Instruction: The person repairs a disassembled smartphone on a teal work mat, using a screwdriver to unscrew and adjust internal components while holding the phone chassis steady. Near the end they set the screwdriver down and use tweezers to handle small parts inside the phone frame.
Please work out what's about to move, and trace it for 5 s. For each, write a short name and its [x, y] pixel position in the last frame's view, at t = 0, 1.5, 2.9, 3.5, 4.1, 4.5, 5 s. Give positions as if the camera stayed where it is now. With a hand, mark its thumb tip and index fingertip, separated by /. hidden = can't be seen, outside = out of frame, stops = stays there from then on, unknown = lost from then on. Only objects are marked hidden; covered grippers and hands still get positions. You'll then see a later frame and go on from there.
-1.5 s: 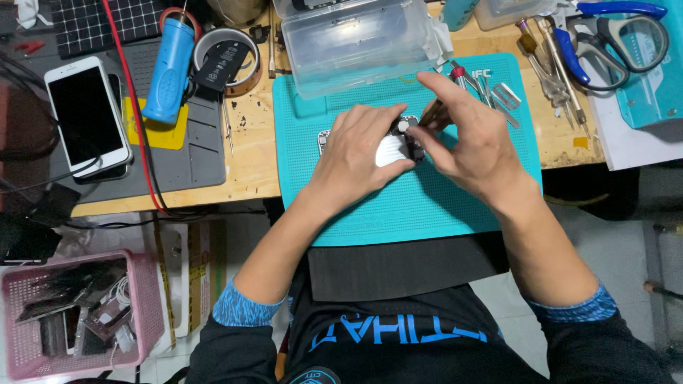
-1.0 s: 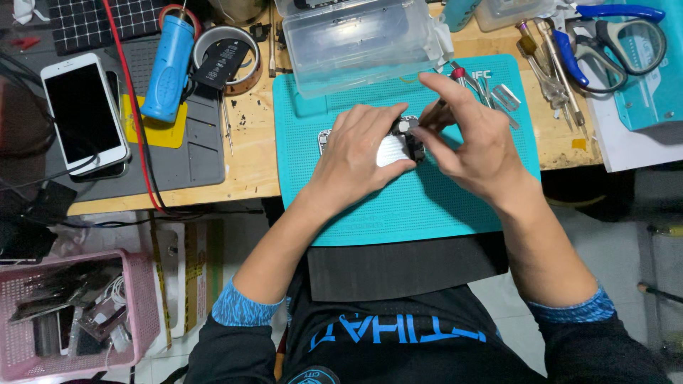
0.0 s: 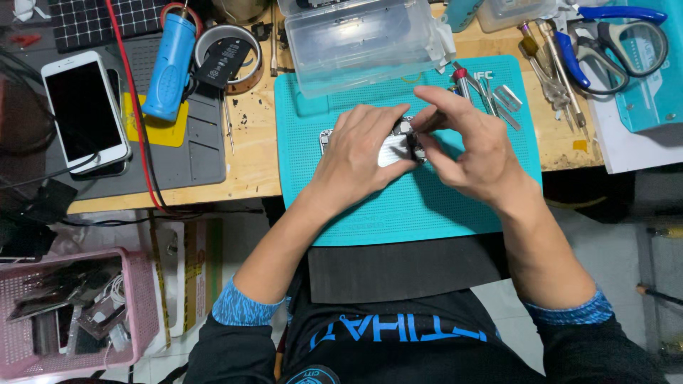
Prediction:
brass precision screwdriver: [431, 121] hidden [444, 142] [426, 130] [450, 128] [451, 132] [436, 141]
opened smartphone chassis: [372, 143] [381, 145] [370, 145] [366, 131] stops
left hand: [411, 165]/[406, 105] [357, 128]/[346, 103] [404, 168]/[402, 105] [397, 154]/[398, 85] [403, 153]/[404, 98] stops
right hand: [421, 139]/[419, 89] outside/[375, 13] [427, 156]/[448, 114] [405, 136]/[412, 105] [435, 137]/[457, 95] [433, 140]/[457, 102] [420, 146]/[439, 124]

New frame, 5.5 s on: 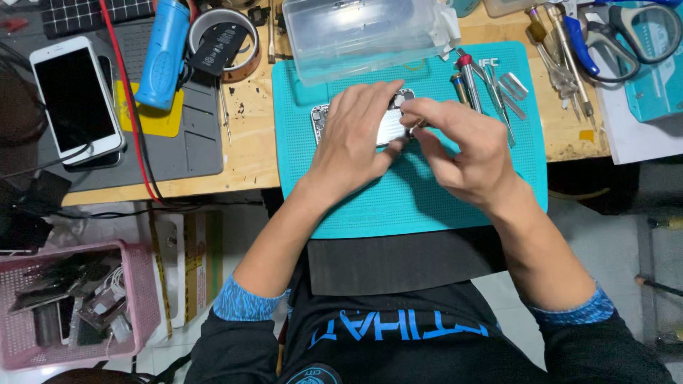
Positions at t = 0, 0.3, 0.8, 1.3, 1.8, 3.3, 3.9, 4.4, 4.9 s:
brass precision screwdriver: [417, 124] [415, 122] [420, 115] [422, 114] [420, 118] [428, 116] [432, 113] stops
right hand: [419, 133]/[411, 108] [415, 135]/[409, 109] [422, 132]/[411, 92] [420, 132]/[413, 88] [420, 132]/[406, 90] [418, 134]/[419, 82] [417, 123]/[427, 72] [417, 126]/[424, 72] [419, 126]/[430, 68]

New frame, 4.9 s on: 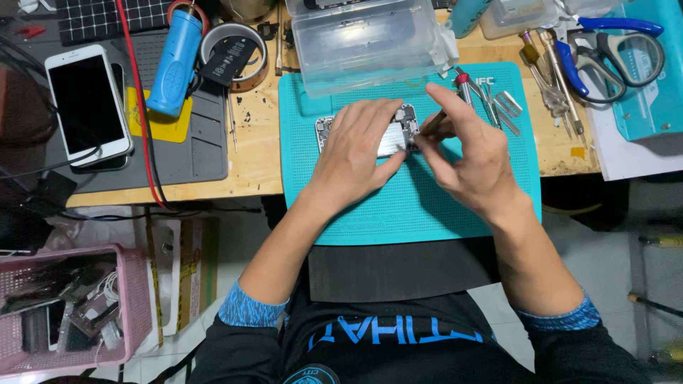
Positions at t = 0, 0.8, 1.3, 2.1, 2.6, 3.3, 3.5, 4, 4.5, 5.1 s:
brass precision screwdriver: [432, 125] [431, 126] [457, 108] [463, 120] [466, 126] [431, 131] [426, 122] [429, 118] stops
right hand: [418, 139]/[429, 84] [415, 143]/[430, 92] [444, 127]/[482, 56] outside/[407, 10] [446, 138]/[486, 93] [414, 140]/[433, 100] [412, 131]/[413, 94] [416, 131]/[420, 82] [416, 131]/[422, 87] [412, 128]/[421, 76]

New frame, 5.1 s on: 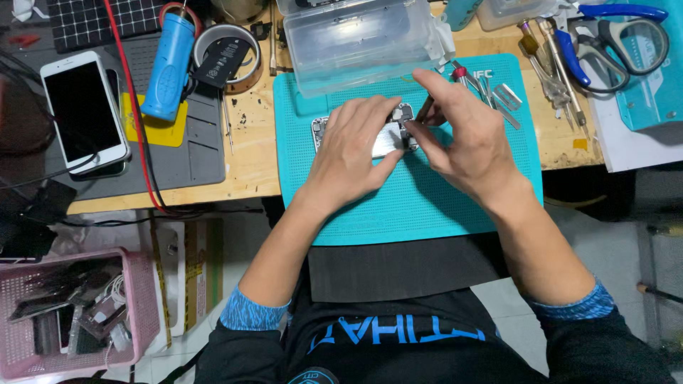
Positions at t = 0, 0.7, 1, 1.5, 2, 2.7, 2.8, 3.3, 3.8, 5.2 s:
brass precision screwdriver: [425, 110] [427, 111] [429, 109] [428, 111] [428, 113] [430, 111] [429, 113] [428, 111] [428, 113] [439, 107]
left hand: [397, 155]/[395, 98] [398, 155]/[394, 98] [398, 155]/[394, 98] [398, 156]/[394, 99] [398, 153]/[396, 98] [398, 155]/[395, 99] [398, 155]/[396, 98] [398, 155]/[396, 98] [397, 155]/[395, 98] [369, 162]/[347, 99]
right hand: [411, 125]/[418, 71] [414, 129]/[423, 76] [417, 128]/[425, 72] [416, 130]/[421, 81] [418, 134]/[420, 80] [416, 128]/[427, 71] [416, 133]/[424, 78] [417, 128]/[424, 73] [416, 133]/[421, 79] [423, 124]/[440, 68]

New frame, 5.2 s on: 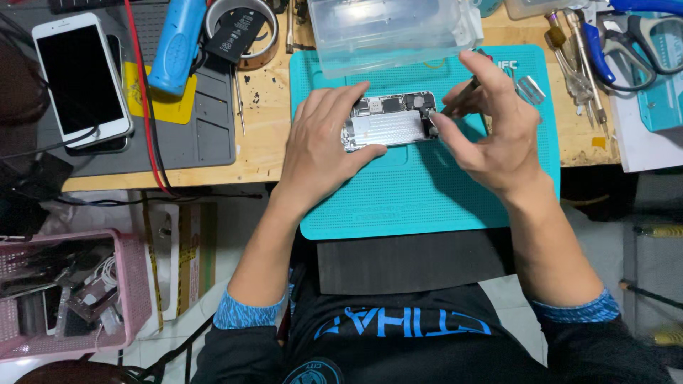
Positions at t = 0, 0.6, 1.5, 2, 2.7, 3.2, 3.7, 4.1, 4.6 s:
brass precision screwdriver: [460, 97] [505, 56] [477, 95] [477, 96] [481, 93] [480, 92] [477, 93] [496, 85] hidden
left hand: [381, 152]/[363, 84] [380, 151]/[360, 80] [380, 147]/[365, 88] [377, 151]/[364, 92] [377, 152]/[366, 92] [375, 150]/[367, 96] [372, 150]/[367, 99] [371, 151]/[364, 98] [375, 148]/[362, 91]
right hand: [440, 114]/[467, 55] [478, 75]/[496, 37] [457, 109]/[475, 97] [457, 110]/[475, 97] [463, 105]/[478, 84] [463, 102]/[479, 82] [463, 102]/[478, 83] [481, 89]/[499, 73] outside

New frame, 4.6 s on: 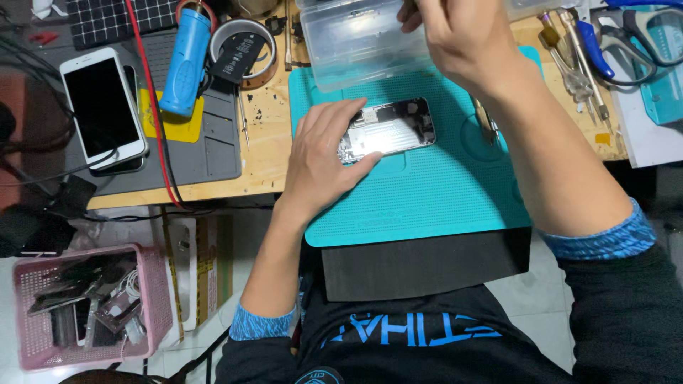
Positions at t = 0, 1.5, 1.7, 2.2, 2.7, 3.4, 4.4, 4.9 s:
brass precision screwdriver: hidden [458, 123] [457, 124] [439, 126] [435, 119] [430, 122] [442, 119] [437, 120]
left hand: [377, 155]/[361, 101] [415, 155]/[418, 90] [415, 154]/[418, 91] [411, 156]/[418, 93] stops
right hand: outside/[410, 8] [441, 135]/[463, 92] [444, 134]/[467, 89] [422, 133]/[431, 101] [426, 127]/[429, 84] [426, 137]/[423, 91] [427, 137]/[441, 82] [427, 135]/[433, 83]

